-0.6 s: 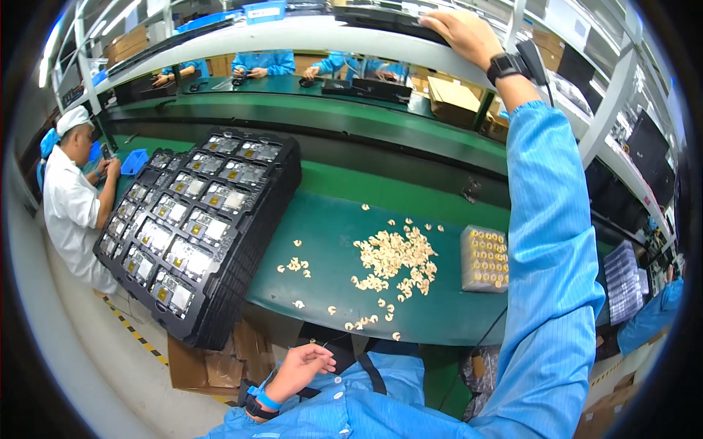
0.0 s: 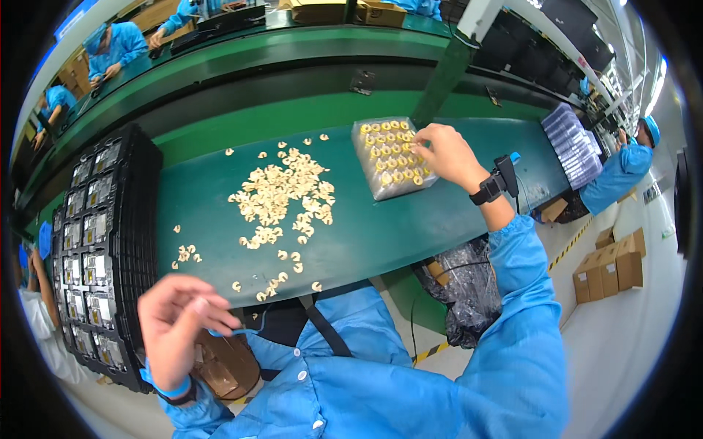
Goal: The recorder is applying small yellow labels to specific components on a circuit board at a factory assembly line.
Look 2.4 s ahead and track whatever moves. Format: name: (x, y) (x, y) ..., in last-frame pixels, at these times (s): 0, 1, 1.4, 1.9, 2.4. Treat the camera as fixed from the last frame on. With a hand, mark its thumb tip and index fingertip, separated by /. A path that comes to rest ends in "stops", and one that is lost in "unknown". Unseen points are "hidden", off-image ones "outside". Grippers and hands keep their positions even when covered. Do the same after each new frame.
left hand: (200, 296)/(206, 288) (257, 152)/(264, 150) (269, 157)/(273, 155) (256, 156)/(261, 157) (254, 161)/(264, 159)
right hand: (419, 149)/(419, 143) (268, 148)/(266, 150) (281, 152)/(278, 153) (271, 155)/(269, 158) (263, 164)/(264, 164)

